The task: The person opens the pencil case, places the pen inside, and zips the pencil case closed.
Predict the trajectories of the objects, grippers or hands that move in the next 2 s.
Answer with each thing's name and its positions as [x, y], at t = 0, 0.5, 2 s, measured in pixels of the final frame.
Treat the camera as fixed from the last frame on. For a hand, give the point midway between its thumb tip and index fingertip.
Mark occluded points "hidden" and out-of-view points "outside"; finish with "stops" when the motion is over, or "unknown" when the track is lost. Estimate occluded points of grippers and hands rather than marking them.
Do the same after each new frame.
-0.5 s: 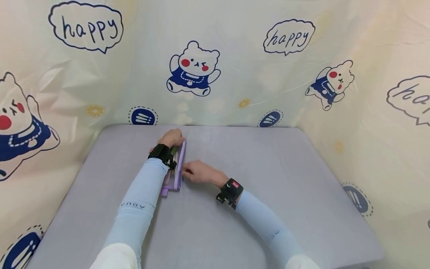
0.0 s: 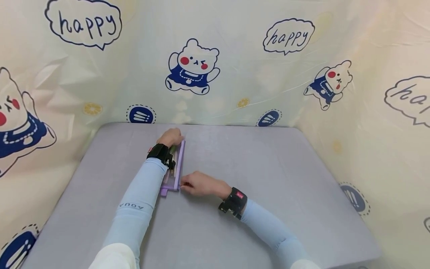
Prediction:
left hand: [175, 139] [174, 139] [187, 146]
right hand: [176, 190] [180, 194] [204, 152]

